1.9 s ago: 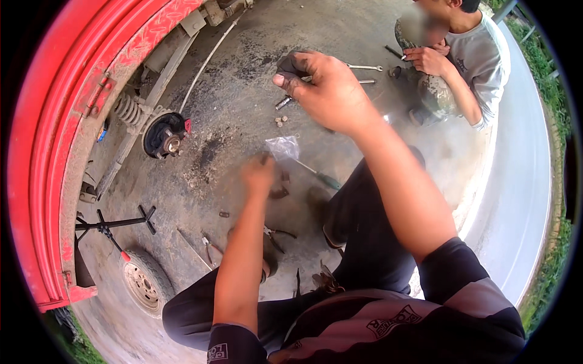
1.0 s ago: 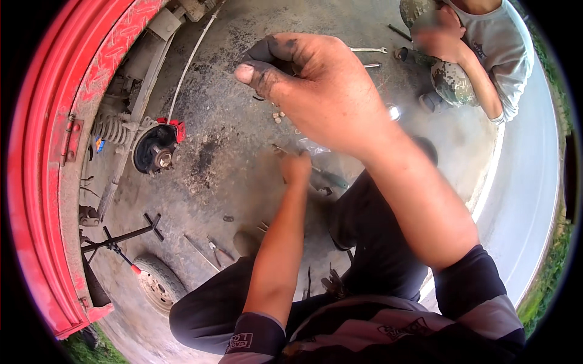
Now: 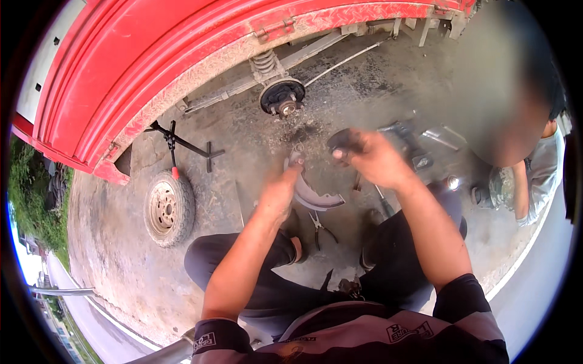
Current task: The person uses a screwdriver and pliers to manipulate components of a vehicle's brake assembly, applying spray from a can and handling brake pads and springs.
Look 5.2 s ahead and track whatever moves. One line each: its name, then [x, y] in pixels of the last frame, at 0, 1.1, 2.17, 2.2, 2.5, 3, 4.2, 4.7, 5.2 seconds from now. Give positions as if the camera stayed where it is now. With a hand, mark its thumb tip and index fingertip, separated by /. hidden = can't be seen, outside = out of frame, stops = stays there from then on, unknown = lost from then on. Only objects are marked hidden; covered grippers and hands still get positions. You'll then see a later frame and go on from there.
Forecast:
curved brake shoe: [310, 196] [280, 177] [286, 137] [285, 133] [283, 133] [277, 128] [204, 114] [213, 115] [250, 133]
curved brake shoe: [358, 181] hidden hidden hidden hidden hidden [366, 178] [342, 183] [314, 193]
small coil spring: hidden hidden [299, 161] [299, 161] [298, 165] [286, 170] [220, 167] [227, 159] [249, 179]
left hand: [297, 161]/[294, 151] [279, 164]/[276, 158] [263, 160]/[282, 168] [261, 159]/[281, 168] [261, 159]/[280, 170] [261, 161]/[282, 169] [193, 168]/[205, 160] [207, 157]/[217, 156] [233, 172]/[240, 172]
right hand: [336, 160]/[333, 154] [302, 189]/[298, 175] [309, 172]/[300, 156] [309, 172]/[299, 157] [308, 168]/[299, 158] [302, 173]/[297, 161] [358, 194]/[362, 181] [336, 184]/[338, 185] [323, 208]/[302, 193]

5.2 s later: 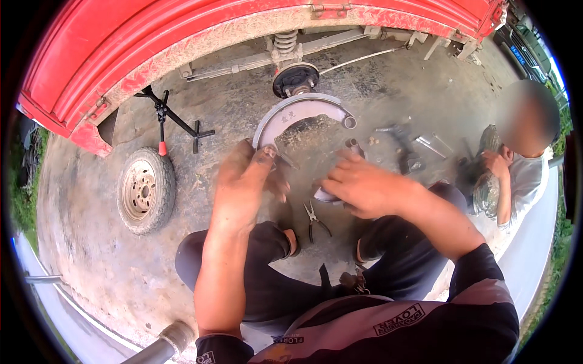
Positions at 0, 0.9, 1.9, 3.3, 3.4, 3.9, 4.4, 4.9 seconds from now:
curved brake shoe: [293, 107] [319, 122] [322, 133] [300, 106] [304, 109] [307, 127] [312, 120] [306, 116]
curved brake shoe: [335, 182] [351, 175] [342, 174] [343, 150] [351, 150] [354, 149] [354, 156] [343, 164]
small coil spring: [283, 159] [313, 165] [317, 169] [297, 151] [306, 151] [306, 154] stops
left hand: [268, 148]/[271, 150] [299, 154]/[298, 162] [305, 159]/[303, 157] [281, 140]/[279, 141] [288, 143]/[285, 145] [301, 154]/[295, 152] [298, 154]/[290, 152] [286, 145]/[282, 141]
right hand: [346, 198]/[326, 181] [359, 189]/[356, 175] [350, 194]/[348, 184] [340, 164]/[357, 125] [344, 164]/[365, 120] [343, 162]/[363, 121] [347, 169]/[362, 125] [356, 147]/[351, 134]

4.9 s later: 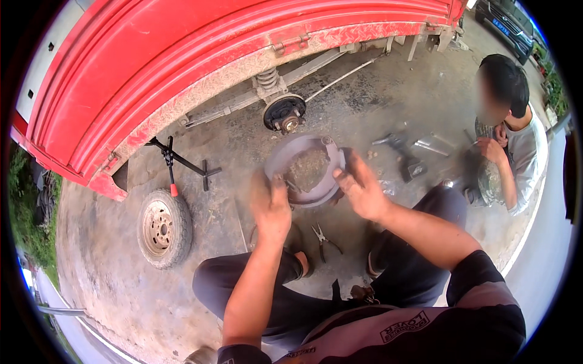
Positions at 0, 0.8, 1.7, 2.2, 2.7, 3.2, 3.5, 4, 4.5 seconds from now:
curved brake shoe: [290, 148] [296, 158] [295, 141] [298, 131] [320, 139] [344, 163] [341, 160] [283, 130] [288, 139]
curved brake shoe: [326, 187] [318, 207] [307, 177] [306, 173] [333, 186] [360, 227] [350, 220] [296, 188] [304, 202]
small coil spring: [293, 187] hidden hidden hidden hidden [370, 197] [362, 186] [309, 152] [319, 159]
left hand: [275, 177]/[273, 174] [273, 187]/[267, 176] [283, 163]/[275, 154] [276, 156]/[274, 144] [308, 167]/[313, 153] [321, 185]/[311, 161] [318, 178]/[305, 169] [262, 155]/[256, 154] [274, 169]/[267, 157]
right hand: [334, 170]/[331, 158] [331, 177]/[325, 166] [318, 147]/[312, 150] [327, 146]/[319, 147] [334, 153]/[320, 159] [322, 191]/[305, 206] [315, 190]/[294, 197] [332, 167]/[314, 152] [333, 155]/[322, 148]

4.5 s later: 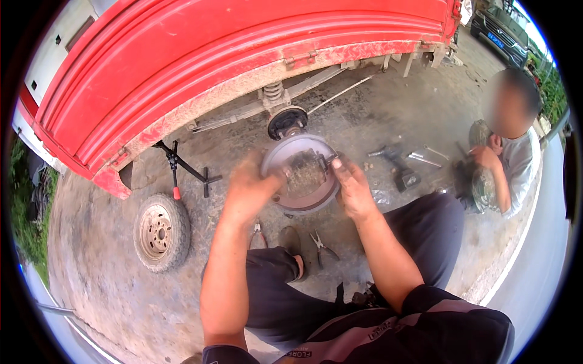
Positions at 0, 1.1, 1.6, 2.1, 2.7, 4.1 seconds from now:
curved brake shoe: [295, 144] [286, 179] [285, 224] [296, 195] [309, 158] [283, 140]
curved brake shoe: [308, 202] [318, 219] [338, 229] [337, 210] [313, 206] [311, 154]
small coil spring: [322, 163] [310, 184] [325, 202] [327, 192] [331, 180] hidden
left hand: [282, 171]/[274, 160] [296, 176]/[288, 170] [307, 189]/[302, 186] [316, 233]/[319, 190] [291, 182]/[281, 164] [290, 160]/[285, 149]
right hand: [335, 159]/[324, 154] [322, 173]/[314, 166] [324, 187]/[317, 189] [338, 173]/[331, 178] [350, 158]/[340, 180] [301, 128]/[302, 122]

